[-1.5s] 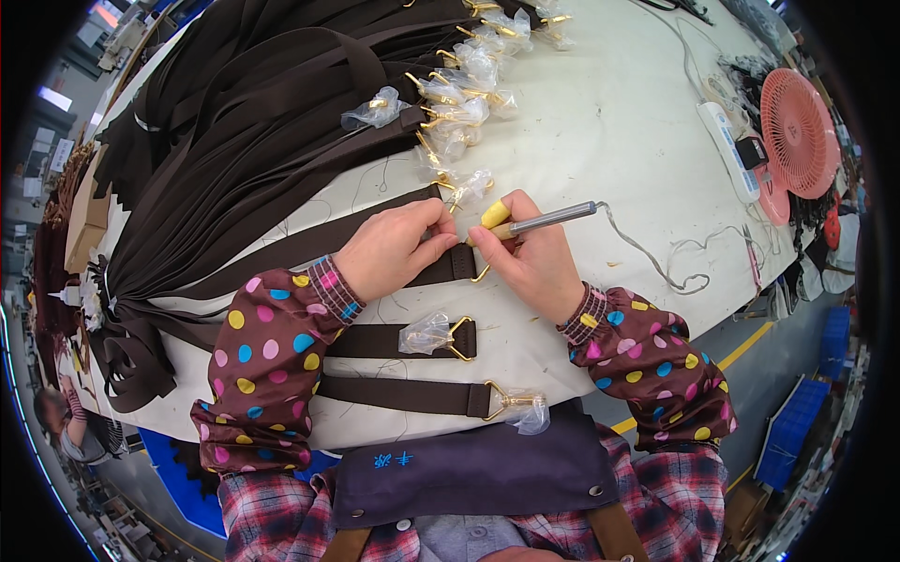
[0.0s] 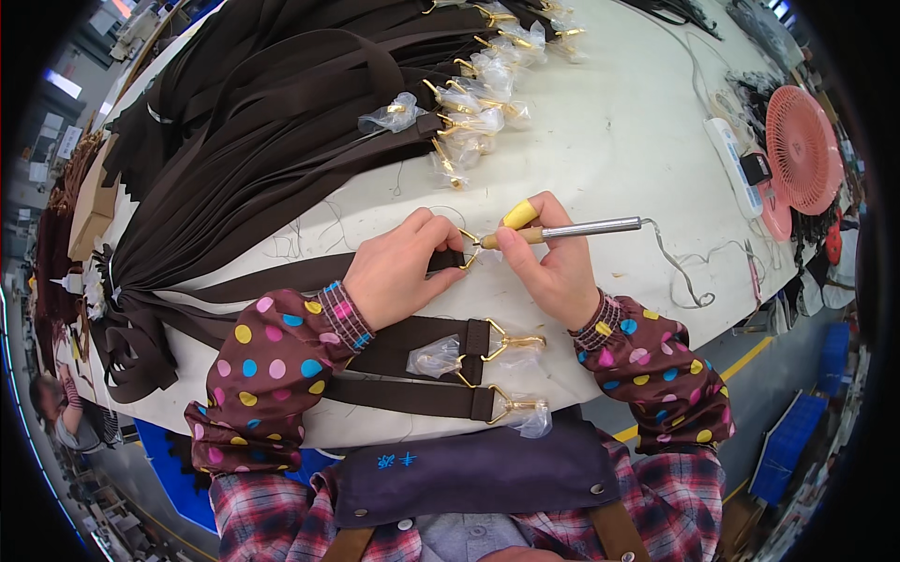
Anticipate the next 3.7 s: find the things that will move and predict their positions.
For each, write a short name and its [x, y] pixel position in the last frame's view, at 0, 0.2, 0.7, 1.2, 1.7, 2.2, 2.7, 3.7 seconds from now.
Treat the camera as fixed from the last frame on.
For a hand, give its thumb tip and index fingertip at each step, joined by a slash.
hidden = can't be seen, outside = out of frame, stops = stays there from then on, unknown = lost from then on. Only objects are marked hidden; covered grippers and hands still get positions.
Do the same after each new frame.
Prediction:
corded soldering iron: [562, 230] [553, 236] [533, 237] [527, 240] [533, 233] [526, 236] [523, 236] [523, 215]
brown strap with gold clasp: [330, 270] [327, 270] [324, 271] [382, 262] [441, 254] [453, 252] [454, 252] [432, 257]
left hand: [452, 274]/[454, 244] [449, 270]/[441, 253] [442, 247]/[431, 246] unknown
right hand: [495, 236]/[509, 229] [487, 243]/[503, 236] [472, 256]/[485, 244] [470, 259]/[486, 245] [470, 254]/[486, 244] [461, 258]/[487, 241] [460, 257]/[486, 242] [462, 229]/[486, 220]

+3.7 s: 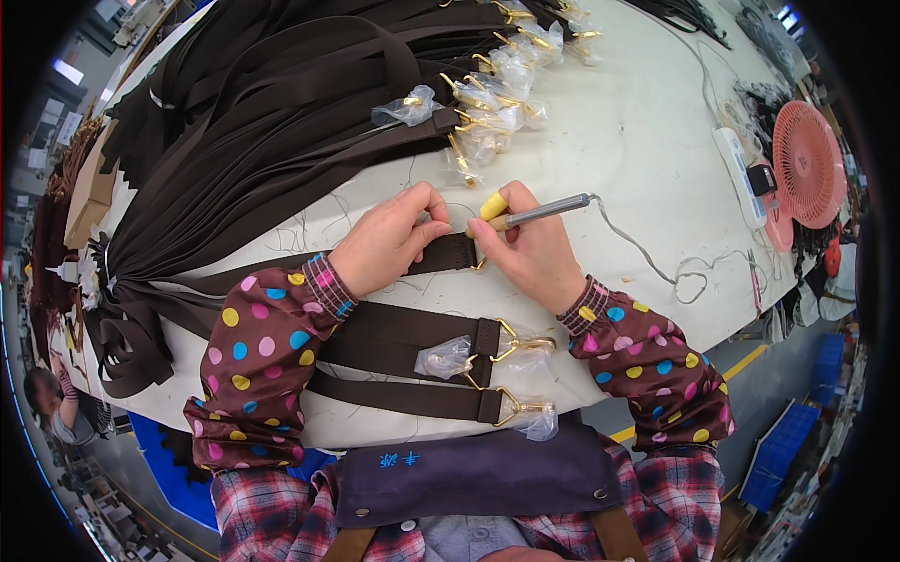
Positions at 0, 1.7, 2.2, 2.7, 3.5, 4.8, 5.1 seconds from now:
corded soldering iron: [532, 215] [529, 211] [526, 212] [543, 210] [541, 236] stops
left hand: [445, 229]/[435, 223] [441, 237]/[432, 231] [441, 235]/[433, 230] [422, 249]/[411, 224] [438, 274]/[430, 259] [434, 254]/[430, 238] [448, 266]/[452, 249]
right hand: [470, 227]/[494, 218] [465, 226]/[489, 217] [463, 226]/[487, 216] [476, 220]/[495, 215] [473, 253]/[490, 240] stops

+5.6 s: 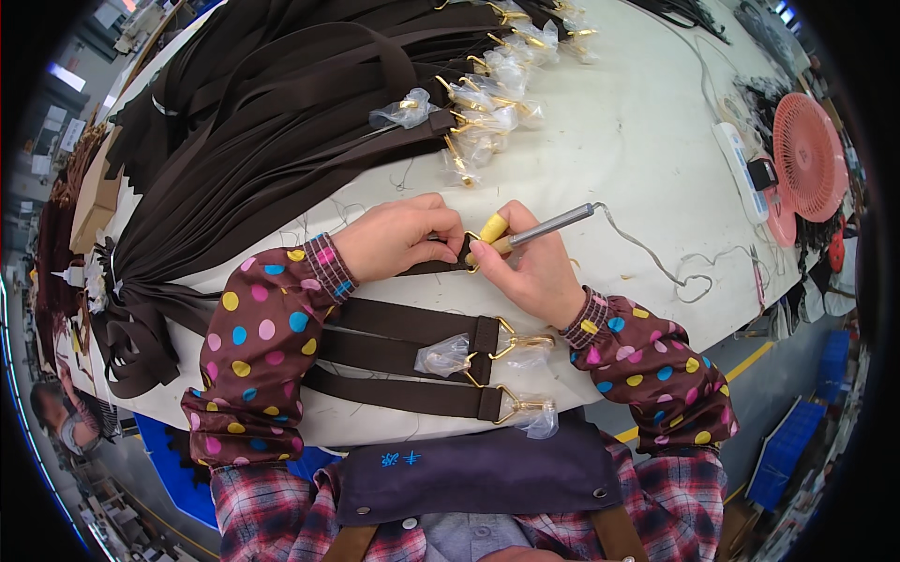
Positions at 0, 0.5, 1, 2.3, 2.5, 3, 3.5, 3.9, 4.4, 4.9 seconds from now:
corded soldering iron: [536, 230] [533, 232] [536, 230] [525, 222] [531, 222] [531, 219] [535, 219] [522, 275] [539, 299] [573, 286]
brown strap with gold clasp: [418, 323] [418, 323] [418, 323] [418, 323] [418, 323] [418, 323] [418, 323] [418, 323] [418, 323] [409, 343]
brown strap with gold clasp: [444, 264] [445, 264] [437, 262] [434, 257] [434, 257] [435, 256] [427, 255] [393, 299] [393, 299] [412, 323]
small bunch of brown straps: [397, 393] [397, 393] [397, 393] [397, 393] [397, 393] [397, 393] [397, 393] [397, 393] [397, 393] [362, 353]
left hand: [453, 260]/[449, 249] [453, 258]/[449, 247] [450, 247]/[445, 237] [449, 228]/[438, 224] [448, 227]/[437, 224] [449, 227]/[439, 223] [440, 220]/[431, 218] [405, 203]/[402, 179] [393, 169]/[390, 159] [368, 414]/[403, 300]
right hand: [472, 250]/[491, 240] [474, 250]/[490, 241] [471, 246]/[492, 238] [465, 234]/[486, 225] [469, 232]/[490, 224] [471, 229]/[492, 223] [474, 227]/[493, 222] [494, 260]/[490, 250] [513, 282]/[507, 277] [534, 266]/[531, 256]

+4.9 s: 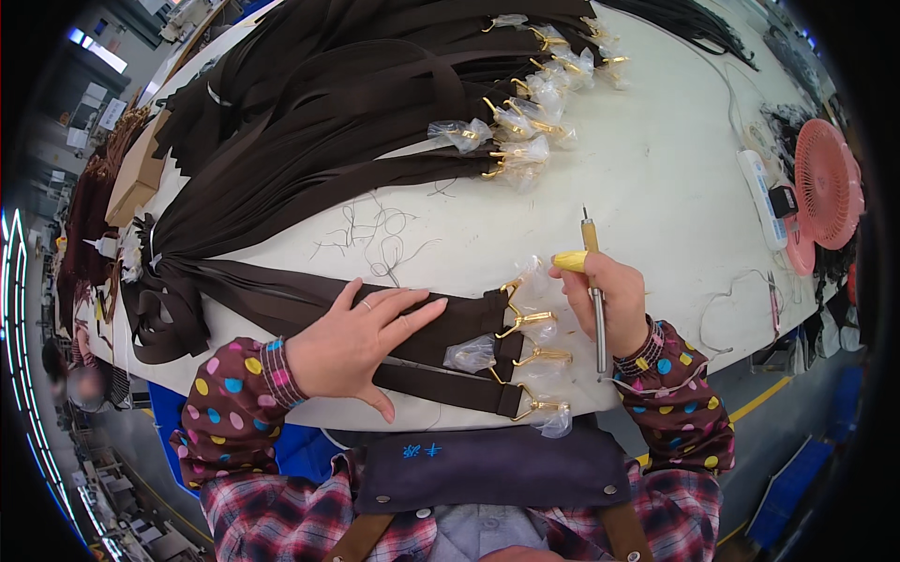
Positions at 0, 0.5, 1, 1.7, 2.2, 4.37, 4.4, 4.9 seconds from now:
corded soldering iron: [596, 295] [624, 271] [638, 268] [643, 266] [642, 278] [662, 268] [665, 269] [654, 278]
brown strap with gold clasp: [450, 309] [456, 253] [426, 270] hidden hidden hidden hidden hidden
small bunch of brown straps: [394, 344] [382, 259] [348, 288] [168, 321] stops
left hand: [392, 405]/[438, 298] [395, 277]/[412, 224] [351, 306]/[360, 267] [189, 387]/[185, 379] [379, 455]/[383, 454] [504, 406]/[508, 396] [516, 408]/[521, 398] [529, 431]/[541, 418]
right hand: [562, 274]/[559, 264] [594, 235]/[593, 225] [610, 233]/[608, 221] [616, 237]/[613, 226] [611, 252]/[607, 241] [634, 231]/[636, 217] [639, 233]/[640, 218] [628, 240]/[624, 220]

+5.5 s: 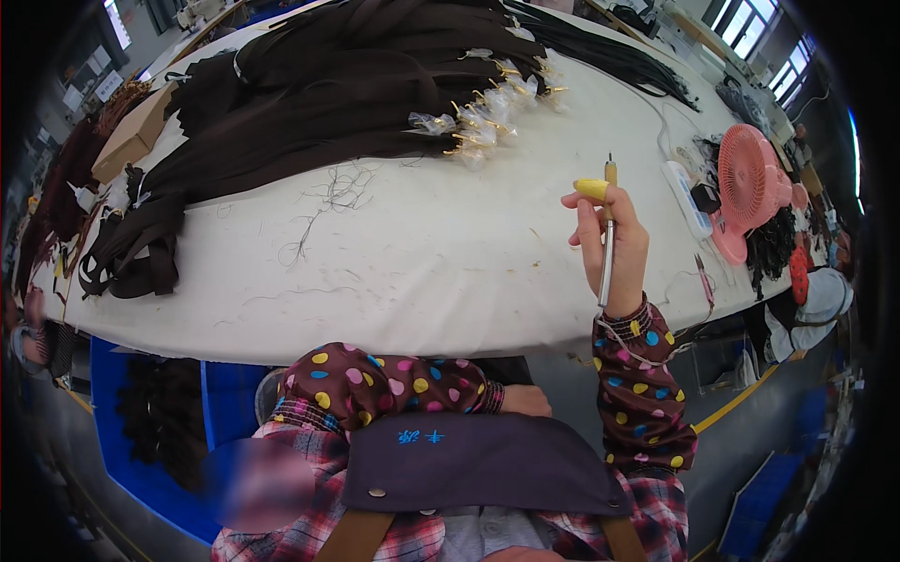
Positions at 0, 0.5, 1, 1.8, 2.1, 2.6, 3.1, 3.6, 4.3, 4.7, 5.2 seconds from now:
corded soldering iron: [609, 235] [628, 245] [595, 235] [591, 224] [594, 224] [602, 232] [598, 224] [593, 210] [587, 197] [586, 202] [588, 192]
left hand: [535, 426]/[535, 417] [544, 414]/[541, 413] [446, 404]/[443, 388] [313, 455]/[308, 446] [330, 453]/[323, 445] [327, 450]/[321, 443] [331, 453]/[324, 446] [329, 449]/[323, 443] [328, 456]/[323, 450] [339, 461]/[334, 453] [386, 420]/[391, 399]
right hand: [585, 203]/[581, 188] [602, 210]/[600, 194] [569, 205]/[567, 189] [567, 198]/[566, 182] [565, 204]/[563, 188] [573, 218]/[572, 199] [571, 210]/[570, 194] [569, 193]/[566, 177] [564, 180]/[562, 164] [565, 183]/[561, 165] [565, 171]/[562, 155]

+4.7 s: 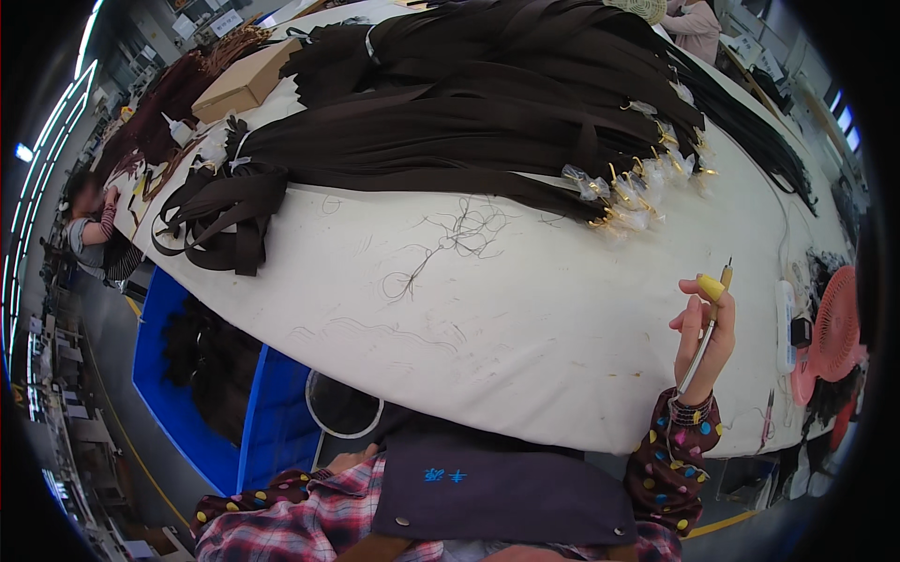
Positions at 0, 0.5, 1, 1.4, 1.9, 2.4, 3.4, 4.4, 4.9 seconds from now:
corded soldering iron: [707, 329] [712, 317] [708, 312] [704, 302] [705, 297] [701, 320] [711, 336] [695, 316] [682, 302]
brown strap with gold clasp: hidden hidden hidden hidden hidden hidden [501, 185] [501, 185] [463, 182]
left hand: [374, 455]/[372, 447] [438, 449]/[450, 430] [476, 447]/[488, 433] [488, 435]/[492, 422] [524, 440]/[531, 429] [524, 437]/[541, 425] [631, 550]/[683, 519] [575, 506]/[658, 490] [559, 204]/[564, 192]
right hand: [696, 300]/[699, 279] [700, 286]/[703, 268] [702, 283]/[703, 264] [697, 278]/[697, 257] [698, 274]/[697, 255] [694, 291]/[696, 273] [702, 309]/[710, 295] [680, 290]/[686, 272] [669, 281]/[672, 266]

